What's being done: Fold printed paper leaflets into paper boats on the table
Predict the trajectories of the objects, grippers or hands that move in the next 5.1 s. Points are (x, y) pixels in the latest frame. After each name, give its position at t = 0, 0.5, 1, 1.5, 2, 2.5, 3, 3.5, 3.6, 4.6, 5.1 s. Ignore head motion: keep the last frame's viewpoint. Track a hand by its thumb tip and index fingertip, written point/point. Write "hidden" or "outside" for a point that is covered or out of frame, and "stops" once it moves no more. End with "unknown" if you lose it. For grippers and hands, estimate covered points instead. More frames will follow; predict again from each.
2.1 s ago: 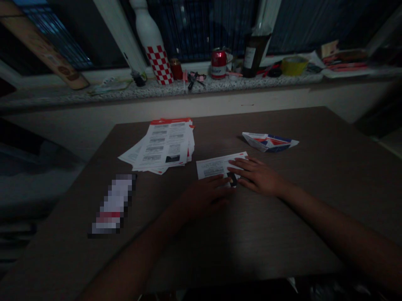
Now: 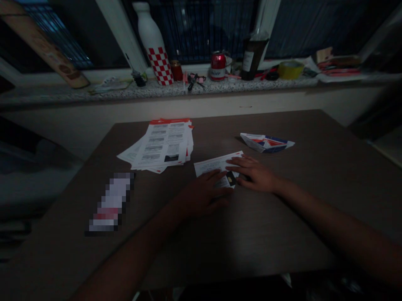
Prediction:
left hand: (226, 205)/(233, 193) (232, 211)/(236, 192) (232, 211)/(236, 193) (231, 211)/(235, 193) (231, 212)/(235, 194) (230, 207)/(235, 193) (229, 206)/(234, 193) (230, 205)/(234, 194) (230, 205)/(234, 194) (222, 201)/(229, 188) (220, 203)/(227, 190)
right hand: (238, 181)/(226, 169) (238, 182)/(234, 174) (238, 187)/(239, 187) (242, 165)/(244, 166) (246, 153)/(246, 156) (246, 189)/(235, 174) (246, 176)/(237, 162) (245, 177)/(237, 163) (245, 177)/(237, 163) (238, 195)/(227, 181) (235, 192)/(227, 181)

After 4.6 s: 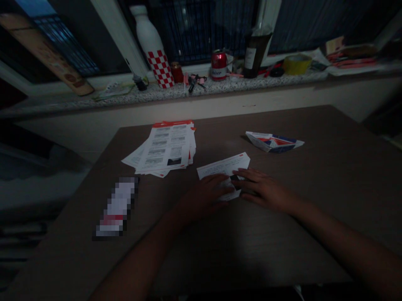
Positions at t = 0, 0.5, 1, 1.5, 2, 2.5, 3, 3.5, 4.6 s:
left hand: (226, 204)/(233, 191) (224, 206)/(232, 192) (220, 195)/(225, 190) (221, 185)/(220, 173) (222, 180)/(222, 172) (219, 174)/(221, 170) (220, 175)/(222, 169) (225, 182)/(226, 179) (229, 205)/(235, 189)
right hand: (243, 197)/(231, 184) (240, 195)/(231, 183) (243, 202)/(232, 189) (243, 207)/(232, 196) (243, 207)/(231, 195) (243, 208)/(232, 200) (243, 209)/(229, 198) (243, 209)/(230, 199) (241, 201)/(231, 186)

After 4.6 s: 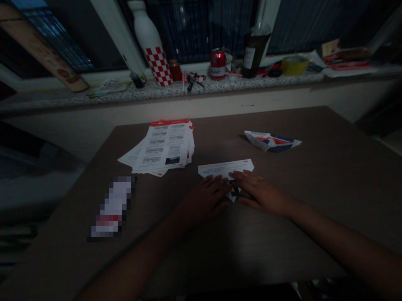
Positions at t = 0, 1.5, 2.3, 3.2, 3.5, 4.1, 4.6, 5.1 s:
left hand: (227, 205)/(233, 188) (226, 200)/(231, 183) (222, 211)/(226, 192) (228, 223)/(233, 201) (228, 224)/(233, 202) (227, 221)/(233, 201) (222, 215)/(230, 200) (217, 210)/(224, 196)
right hand: (239, 200)/(230, 185) (237, 189)/(227, 182) (237, 190)/(226, 181) (236, 191)/(225, 182) (235, 192)/(225, 182) (235, 194)/(225, 181) (233, 200)/(225, 181) (233, 201)/(224, 180)

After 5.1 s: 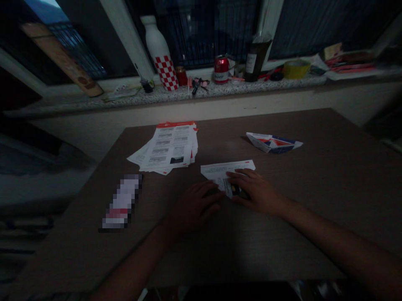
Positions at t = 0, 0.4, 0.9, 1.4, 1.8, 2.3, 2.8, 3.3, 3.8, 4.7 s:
left hand: (218, 208)/(226, 195) (214, 202)/(220, 188) (210, 198)/(216, 185) (210, 197)/(214, 182) (209, 195)/(214, 183) (215, 194)/(215, 182) (230, 201)/(235, 186) (236, 208)/(240, 189) (236, 209)/(240, 190) (233, 203)/(237, 189)
right hand: (234, 200)/(226, 180) (234, 199)/(226, 180) (234, 197)/(226, 179) (234, 197)/(227, 179) (235, 198)/(228, 180) (236, 195)/(227, 180) (239, 189)/(233, 174) (244, 189)/(243, 185) (240, 158)/(241, 159) (241, 175)/(234, 169)

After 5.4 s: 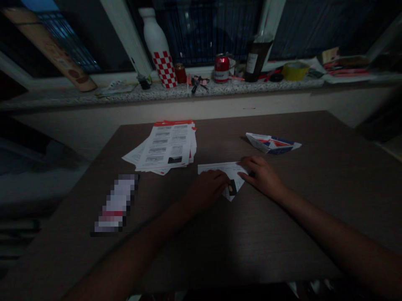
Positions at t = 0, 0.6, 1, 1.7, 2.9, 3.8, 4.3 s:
left hand: (226, 185)/(230, 184) (213, 174)/(212, 161) (214, 174)/(215, 164) (215, 176)/(216, 173) (222, 184)/(221, 170) (214, 184)/(224, 180) (215, 185)/(226, 178)
right hand: (240, 174)/(236, 165) (240, 174)/(237, 160) (241, 173)/(237, 158) (239, 176)/(234, 169) (239, 196)/(228, 184) (241, 184)/(232, 175) (239, 190)/(230, 178)

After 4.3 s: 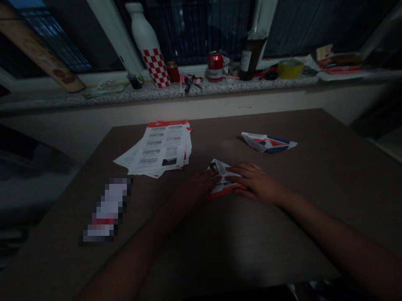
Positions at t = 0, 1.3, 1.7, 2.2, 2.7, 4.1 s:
partly folded white printed leaflet with red edge: (221, 181) (224, 185) (229, 185) stops
left hand: (211, 186)/(222, 179) (220, 195)/(227, 182) (225, 195)/(229, 184) (226, 195)/(227, 182) (226, 194)/(226, 179) (228, 194)/(227, 176)
right hand: (236, 191)/(226, 179) (235, 186)/(225, 173) (235, 186)/(225, 175) (235, 187)/(224, 176) (236, 178)/(227, 171) (232, 179)/(233, 180)

